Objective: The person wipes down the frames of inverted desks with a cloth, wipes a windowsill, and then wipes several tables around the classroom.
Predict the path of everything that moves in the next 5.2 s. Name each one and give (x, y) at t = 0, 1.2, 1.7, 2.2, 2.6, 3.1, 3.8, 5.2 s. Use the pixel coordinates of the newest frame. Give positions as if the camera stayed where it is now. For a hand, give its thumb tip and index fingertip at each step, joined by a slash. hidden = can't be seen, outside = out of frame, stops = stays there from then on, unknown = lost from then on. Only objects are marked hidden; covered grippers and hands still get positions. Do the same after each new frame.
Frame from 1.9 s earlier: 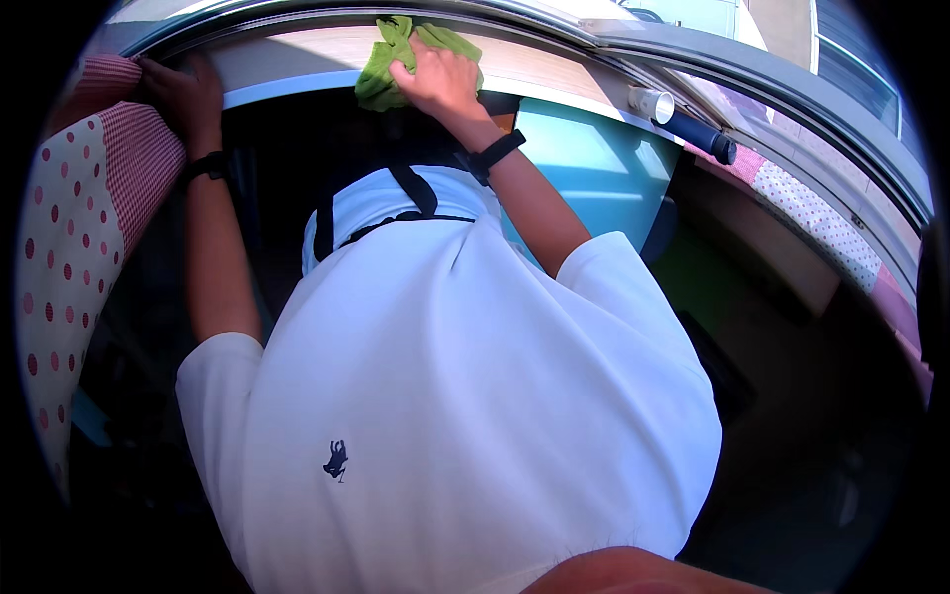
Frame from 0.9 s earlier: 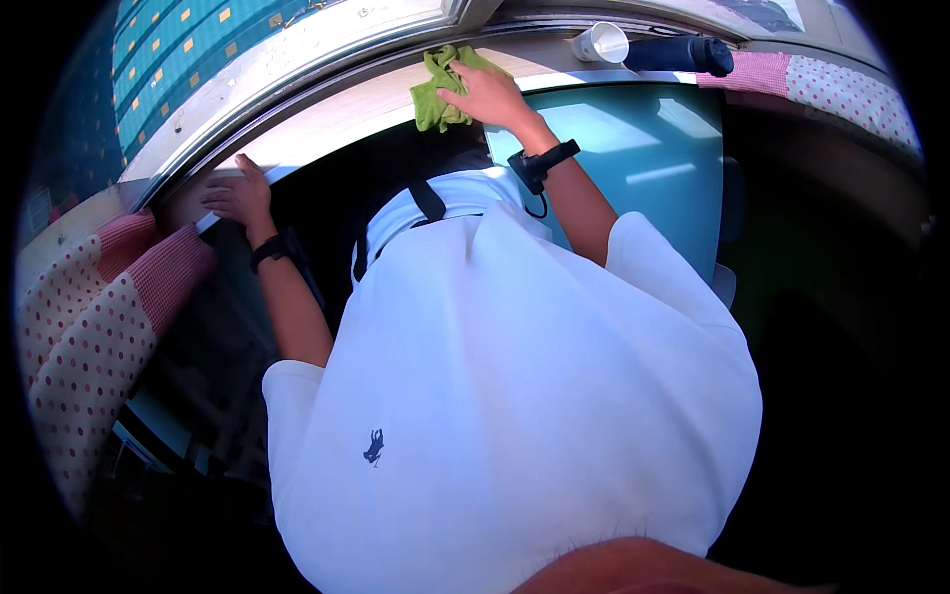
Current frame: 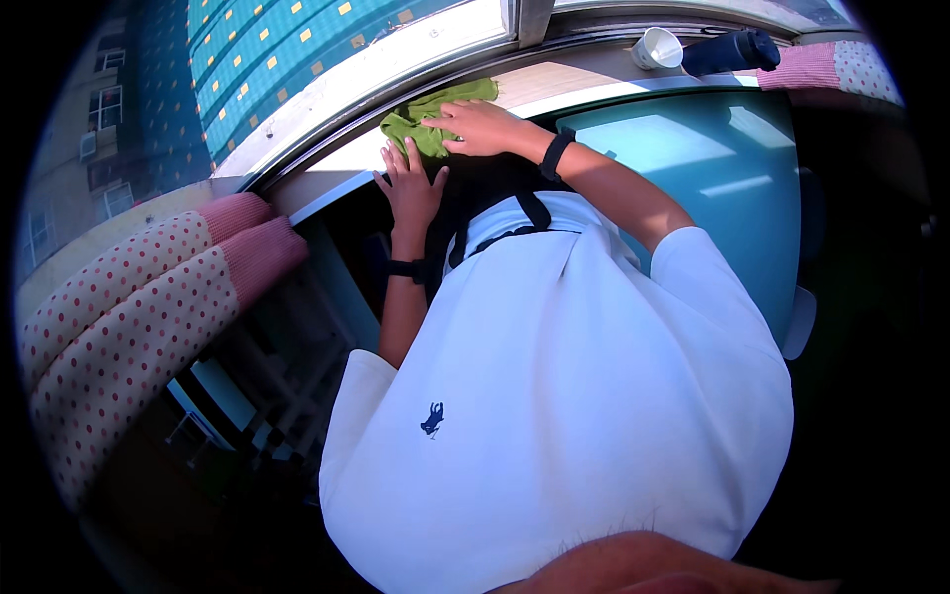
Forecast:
green cleaning cloth: (426, 119) (509, 6) (372, 7) (343, 91) (329, 99) (363, 23) (236, 100) (162, 205)
left hand: (451, 166)/(418, 133) (513, 58)/(509, 4) (354, 47)/(358, 17) (333, 137)/(342, 113) (322, 119)/(326, 109) (332, 64)/(362, 55) (238, 124)/(237, 105) (169, 201)/(153, 206)
right hand: (449, 139)/(428, 117) outside (377, 46)/(399, 11) (356, 118)/(352, 95) (332, 129)/(347, 114) (365, 58)/(361, 28) (243, 146)/(254, 110) (289, 188)/(277, 179)

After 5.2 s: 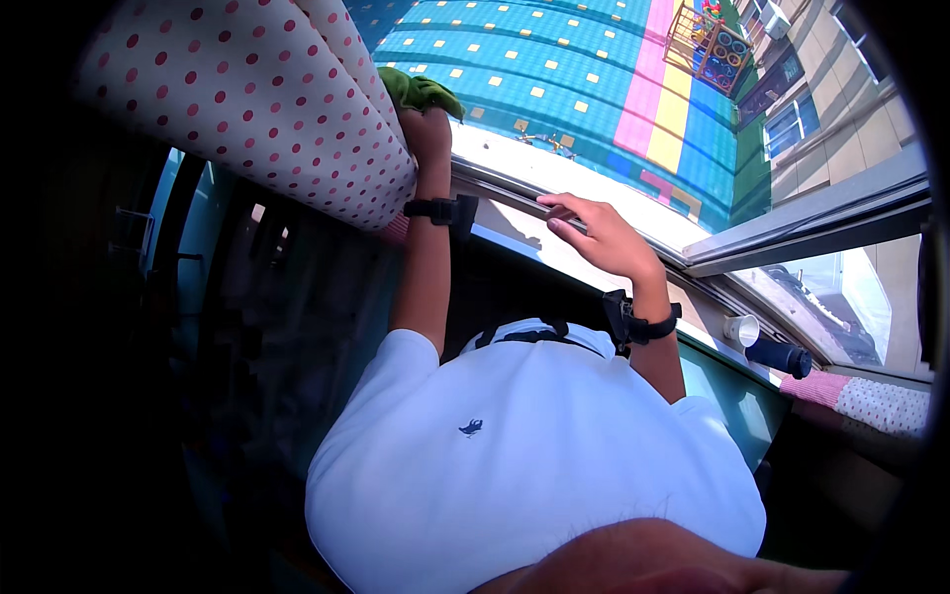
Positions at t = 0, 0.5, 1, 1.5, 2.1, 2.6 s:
green cleaning cloth: (420, 92) (525, 52) (523, 148) (594, 150) (591, 251) (489, 371)
left hand: (428, 98)/(413, 82) (496, 52)/(480, 3) (541, 157)/(518, 129) (638, 181)/(633, 155) (613, 279)/(612, 250) (502, 403)/(500, 371)
right hand: (556, 222)/(545, 204) (751, 225)/(759, 218) (773, 207)/(782, 214) (764, 225)/(773, 225) (750, 227)/(757, 217) (496, 349)/(496, 335)

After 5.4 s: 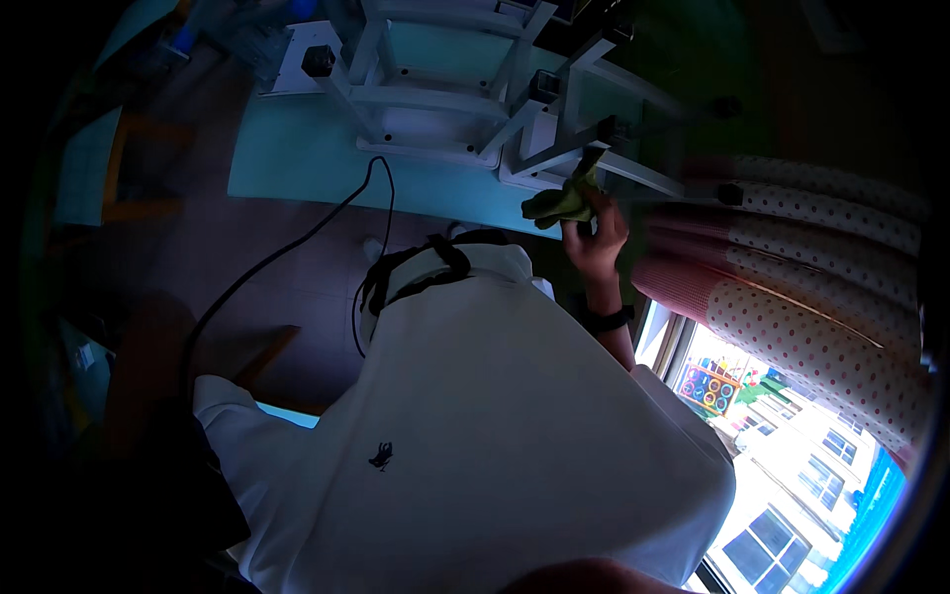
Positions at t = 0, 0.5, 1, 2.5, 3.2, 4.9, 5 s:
green cleaning cloth: (564, 199) (368, 113) (443, 172) (375, 177) (259, 182) (133, 245) (132, 243)
right hand: (572, 206)/(586, 184) (383, 115)/(376, 83) (442, 183)/(433, 162) (403, 215)/(394, 190) (274, 194)/(263, 174) (130, 230)/(132, 228) (130, 226)/(132, 221)

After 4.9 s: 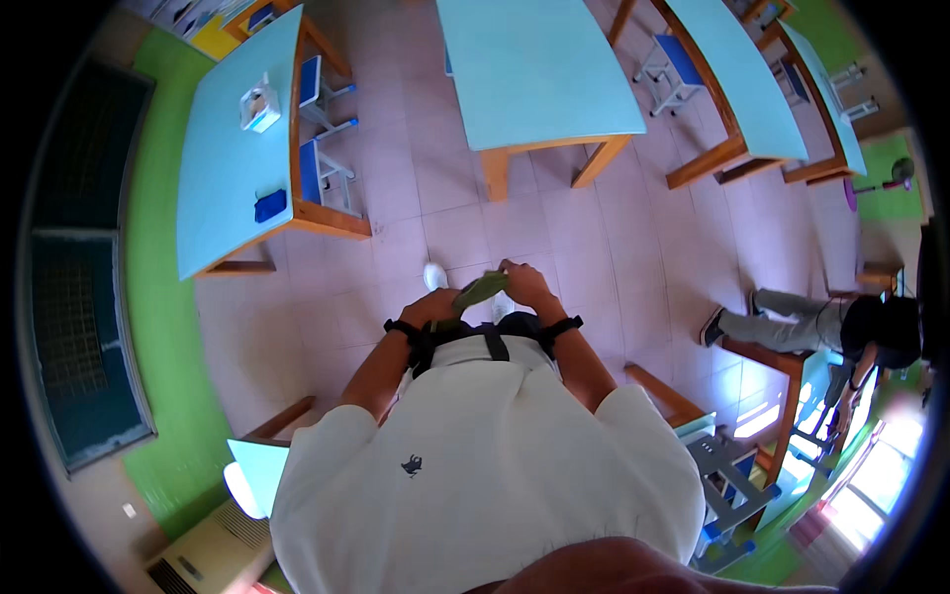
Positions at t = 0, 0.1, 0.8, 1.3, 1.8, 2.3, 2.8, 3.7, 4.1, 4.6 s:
green cleaning cloth: (479, 290) (480, 281) (488, 183) (471, 128) (472, 74) (512, 100) (499, 73) (466, 41) (469, 50) (472, 59)
left hand: (465, 311)/(458, 309) (466, 303)/(460, 300) (446, 166)/(441, 165) (444, 123)/(449, 111) (442, 65)/(440, 65) (484, 96)/(507, 92) (487, 60)/(497, 59) (452, 30)/(469, 30) (467, 44)/(486, 47) (468, 52)/(471, 60)
right hand: (500, 282)/(502, 276) (505, 275)/(509, 269) (533, 212)/(537, 215) (490, 133)/(493, 132) (499, 87)/(495, 85) (514, 135)/(524, 133) (486, 93)/(494, 97) (454, 56)/(464, 66) (455, 60)/(465, 66) (461, 64)/(468, 75)

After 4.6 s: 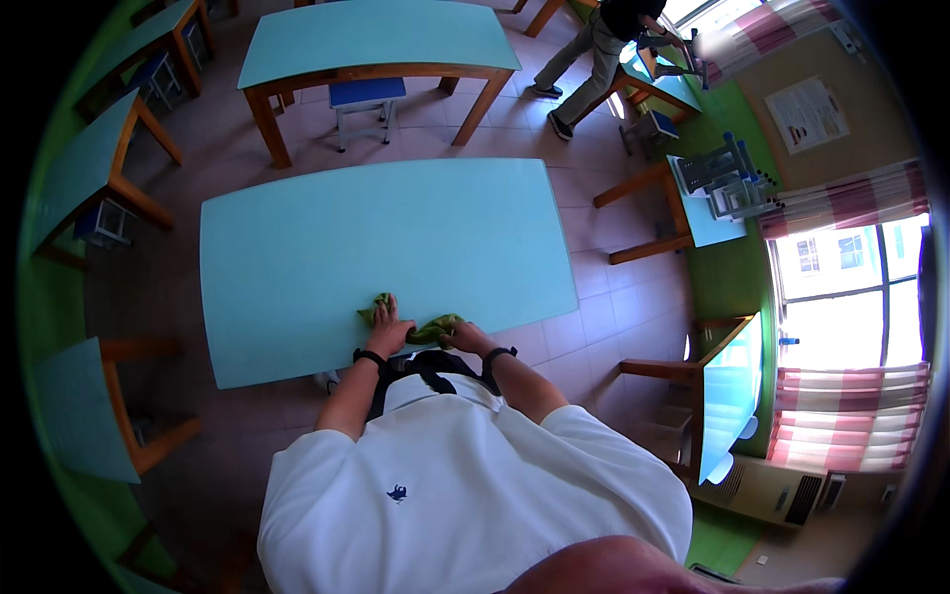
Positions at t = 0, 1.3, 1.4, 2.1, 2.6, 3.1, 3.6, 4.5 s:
green cleaning cloth: (416, 325) (371, 306) (378, 305) (292, 322) (307, 320) (463, 313) (527, 288) (401, 297)
left hand: (401, 331)/(411, 327) (359, 354)/(364, 331) (367, 352)/(370, 328) (287, 383)/(282, 359) (297, 366)/(299, 343) (378, 339)/(385, 308) (327, 336)/(283, 286) (323, 359)/(319, 328)
right hand: (441, 336)/(445, 329) (391, 344)/(384, 324) (403, 342)/(396, 321) (301, 371)/(283, 332) (320, 343)/(314, 322) (456, 335)/(467, 321) (507, 301)/(529, 289) (380, 325)/(400, 296)

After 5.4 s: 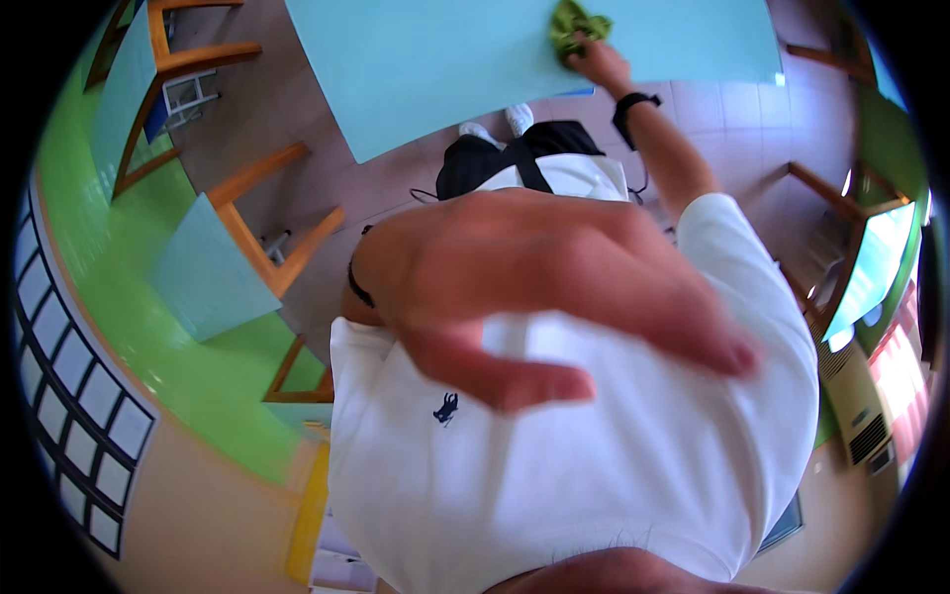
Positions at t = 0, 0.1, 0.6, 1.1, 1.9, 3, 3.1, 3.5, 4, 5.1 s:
green cleaning cloth: (574, 30) (637, 47) (640, 56) (503, 78) (396, 96) (422, 96) (426, 105) (399, 68) outside outside
left hand: (568, 391)/(676, 357) (583, 488)/(678, 497) (545, 525)/(597, 564) (371, 497)/(381, 548) (310, 207)/(316, 187) (382, 116)/(404, 118) (387, 116)/(408, 119) (360, 64)/(378, 68) (329, 9)/outside (278, 29)/(311, 6)
right hand: (569, 58)/(576, 34) (624, 65)/(637, 47) (614, 70)/(630, 66) (486, 106)/(506, 75) (384, 135)/(401, 92) (408, 128)/(419, 106) (408, 136)/(419, 113) (409, 100)/(433, 85) (369, 11)/outside outside

